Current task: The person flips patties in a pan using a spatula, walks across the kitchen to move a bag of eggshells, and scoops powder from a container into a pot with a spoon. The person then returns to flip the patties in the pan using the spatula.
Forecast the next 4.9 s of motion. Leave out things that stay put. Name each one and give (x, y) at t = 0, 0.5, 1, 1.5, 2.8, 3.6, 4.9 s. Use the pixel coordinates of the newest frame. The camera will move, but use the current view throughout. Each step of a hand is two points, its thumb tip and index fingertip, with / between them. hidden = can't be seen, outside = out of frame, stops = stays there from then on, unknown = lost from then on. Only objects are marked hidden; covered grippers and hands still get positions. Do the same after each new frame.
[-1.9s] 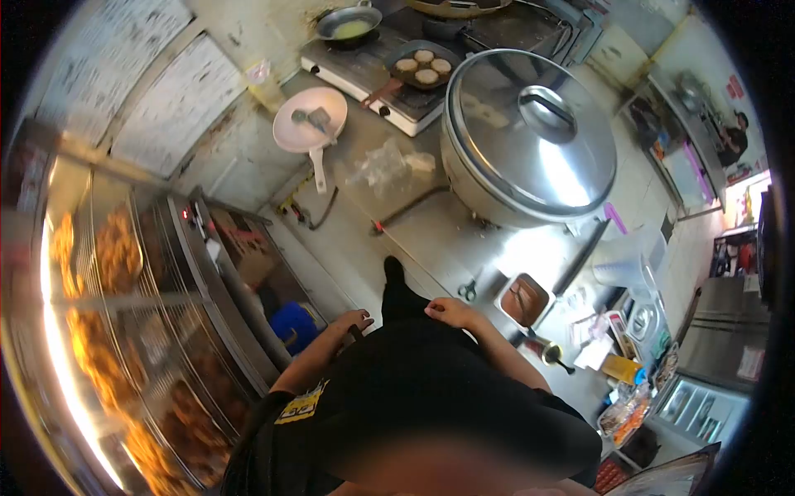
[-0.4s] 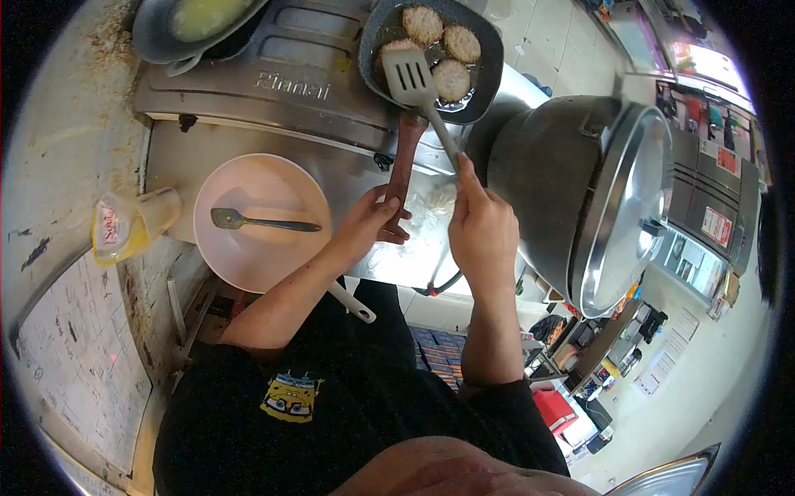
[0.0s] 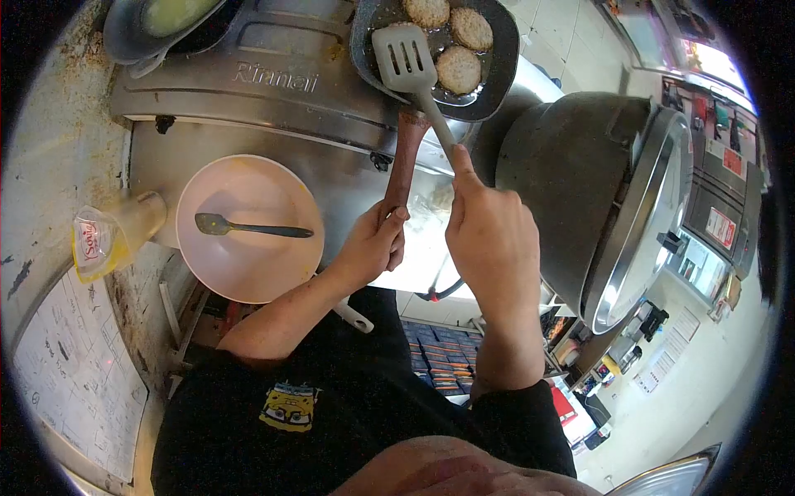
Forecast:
grey slotted spatula: (426, 102) (463, 115) (471, 131) (455, 117) (577, 196) (491, 17) (474, 93)
square frying pan with wooden handle: (434, 53) (431, 41) (432, 38) (429, 40) (469, 102) (434, 42) (437, 41)
right hand: (468, 187)/(465, 154) (521, 192)/(514, 160) (525, 194)/(519, 159) (521, 173)/(516, 140) (537, 189)/(543, 187) (547, 111)/(544, 74) (512, 177)/(518, 157)

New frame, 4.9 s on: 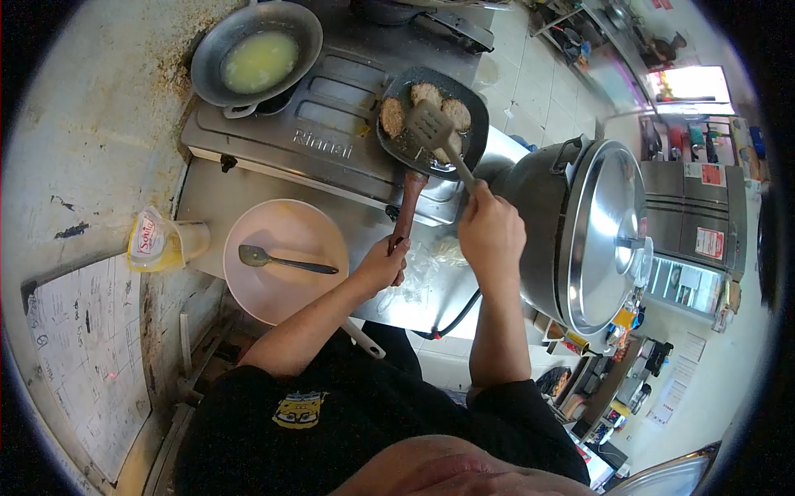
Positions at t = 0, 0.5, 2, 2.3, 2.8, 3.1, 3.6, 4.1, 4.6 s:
grey slotted spatula: (448, 149) (437, 155) (460, 168) (457, 185) (414, 216) (323, 268) (329, 285) hidden hidden
round patty: (393, 117) (393, 117) (411, 129) (409, 124) (409, 124) (409, 124) (409, 124) hidden hidden
left hand: (409, 238)/(407, 246) (410, 236)/(407, 247) (407, 236)/(407, 248) (408, 234)/(408, 245) (370, 295)/(367, 299) (330, 345)/(326, 349) (357, 386)/(346, 379) (487, 419)/(479, 408) (549, 407)/(544, 399)
right hand: (478, 199)/(481, 189) (463, 193)/(464, 193) (487, 223)/(484, 188) (457, 220)/(463, 193) (455, 266)/(452, 253) (355, 291)/(354, 291) (445, 370)/(451, 351) (468, 436)/(459, 433) (490, 430)/(484, 425)

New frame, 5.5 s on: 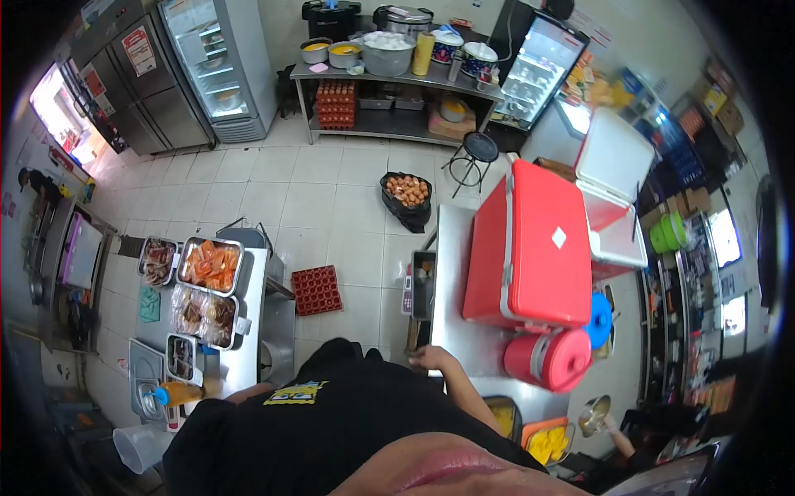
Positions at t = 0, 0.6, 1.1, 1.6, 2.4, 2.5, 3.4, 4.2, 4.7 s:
clear plastic container of white powder: (355, 69) (355, 69) (355, 69) (355, 69) (355, 78) (358, 69) (406, 78) (443, 86) (434, 99)
pink container lid: (319, 68) (319, 68) (319, 68) (319, 68) hidden hidden (399, 67) (455, 78) (450, 96)
small green plastic spoon: hidden (355, 68) (355, 68) (355, 68) (354, 78) (356, 69) (404, 82) (444, 84) (437, 100)
left hand: (286, 369)/(283, 381) (311, 222)/(305, 230) (328, 130)/(324, 136) (318, 85)/(314, 81) (354, 58)/(352, 65) (357, 58)/(356, 66) (410, 69)/(411, 82) (451, 77)/(455, 88) (441, 91)/(446, 101)
right hand: (414, 362)/(414, 356) (430, 240)/(427, 250) (419, 172)/(418, 180) (359, 76)/(361, 71) (358, 78)/(366, 80) (360, 67)/(368, 71) (411, 74)/(420, 81) (449, 81)/(456, 88) (446, 102)/(448, 103)

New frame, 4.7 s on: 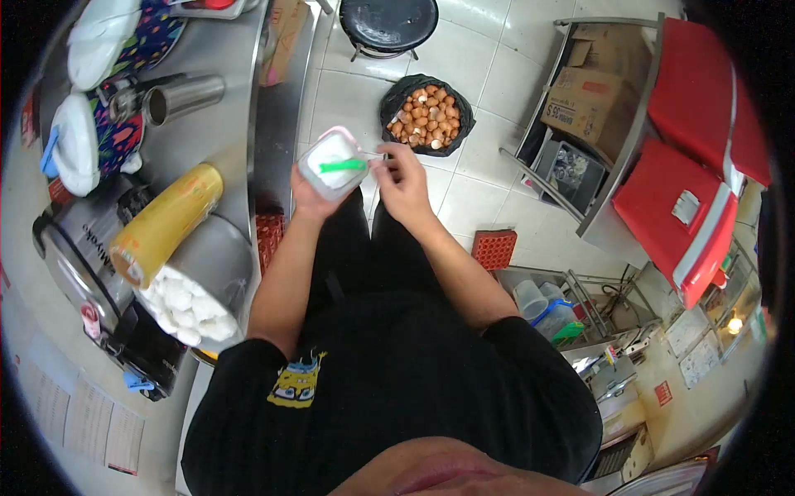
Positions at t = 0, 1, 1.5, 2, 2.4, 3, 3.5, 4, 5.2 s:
clear plastic container of white powder: (333, 166) (345, 205) (351, 201) (360, 195) (360, 200) (362, 214) (404, 253) (431, 276) (402, 254)
pink container lid: (335, 131) (350, 181) (357, 175) (364, 172) (366, 177) (370, 191) (419, 238) (447, 265) (412, 235)
small green plastic spoon: (342, 165) (347, 204) (354, 200) (362, 196) (363, 200) (364, 214) (404, 251) (431, 274) (405, 253)
black bag of eggshells: (426, 115) (426, 120) (428, 110) (430, 111) (432, 113) (445, 139) (469, 208) (471, 256) (469, 259)
left hand: (303, 151)/(338, 131) (328, 186)/(351, 184) (332, 180)/(360, 179) (341, 178)/(371, 175) (343, 181)/(370, 179) (349, 197)/(371, 193) (405, 238)/(420, 237) (440, 264)/(447, 262) (397, 238)/(414, 233)
right hand: (381, 161)/(382, 152) (412, 149)/(410, 152) (429, 148)/(429, 148) (450, 140)/(467, 154) (467, 138)/(468, 137) (496, 207)/(495, 202) (496, 293)/(498, 288) (484, 339)/(486, 337) (438, 264)/(441, 258)

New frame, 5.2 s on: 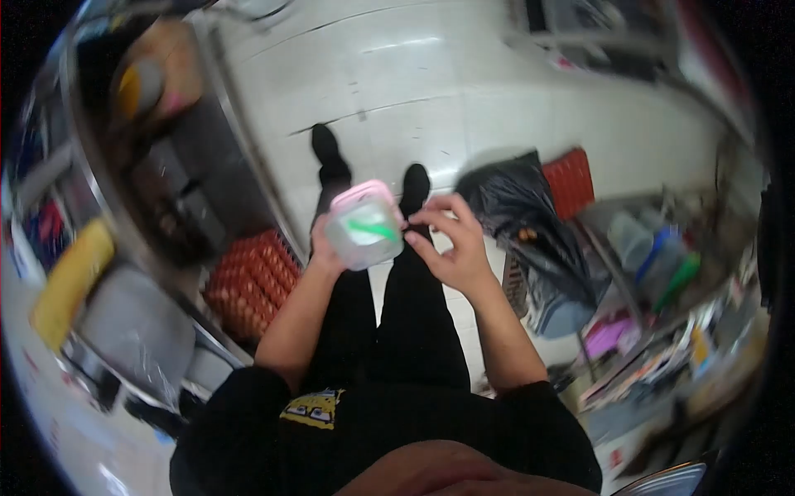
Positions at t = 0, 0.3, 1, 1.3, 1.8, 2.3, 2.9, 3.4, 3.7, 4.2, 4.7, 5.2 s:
clear plastic container of white powder: (365, 232) (261, 165) (191, 89) (179, 98) (166, 128) (178, 102) (189, 60) (182, 72) (178, 74) (165, 95) (167, 98) (174, 95)
pink container lid: (361, 193) (242, 136) (177, 83) hidden hidden hidden hidden (195, 82) (192, 85) (179, 105) (176, 106) hidden
small green plastic spoon: (371, 229) (234, 160) (171, 90) (166, 100) (153, 136) (164, 111) (172, 74) (168, 82) (170, 82) (129, 68) (152, 105) hidden
left hand: (327, 208)/(374, 189) (220, 168)/(258, 131) (164, 110)/(185, 78) (163, 116)/(172, 84) (151, 151)/(159, 116) (159, 127)/(167, 93) (179, 84)/(180, 56) (174, 94)/(174, 68) (170, 98)/(172, 73) (160, 117)/(158, 94) stops
right hand: (418, 231)/(420, 216) (248, 153)/(241, 136) (174, 73)/(177, 73) (171, 82)/(168, 81) (150, 119)/(150, 110) (162, 95)/(160, 89) (165, 62)/(165, 59) (164, 71)/(165, 66) (164, 69)/(169, 63) (123, 65)/(130, 55) (145, 96)/(145, 91) (127, 79)/(135, 70)

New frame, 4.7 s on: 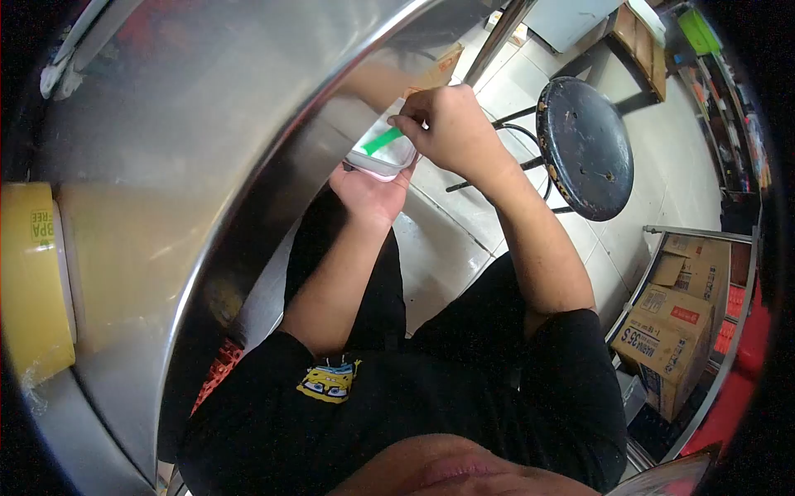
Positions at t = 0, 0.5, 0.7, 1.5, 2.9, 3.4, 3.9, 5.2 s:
clear plastic container of white powder: (384, 146) (390, 158) (385, 151) (386, 145) (371, 147) (376, 135) (378, 140) (371, 128)
pink container lid: (374, 174) hidden hidden hidden (363, 171) (366, 165) (367, 166) (359, 160)
small green plastic spoon: (383, 139) hidden hidden hidden (364, 131) (369, 124) (374, 116) hidden
left hand: (338, 142)/(371, 111) (335, 140)/(365, 115) (334, 137)/(363, 112) (331, 137)/(363, 106) (328, 136)/(361, 109) (326, 131)/(360, 104) stops
right hand: (403, 116)/(408, 108) (424, 50)/(434, 60) (433, 33)/(444, 38) (418, 46)/(428, 51) (386, 105)/(391, 100) (431, 30)/(439, 31) (394, 89)/(400, 85) (426, 37)/(438, 38)

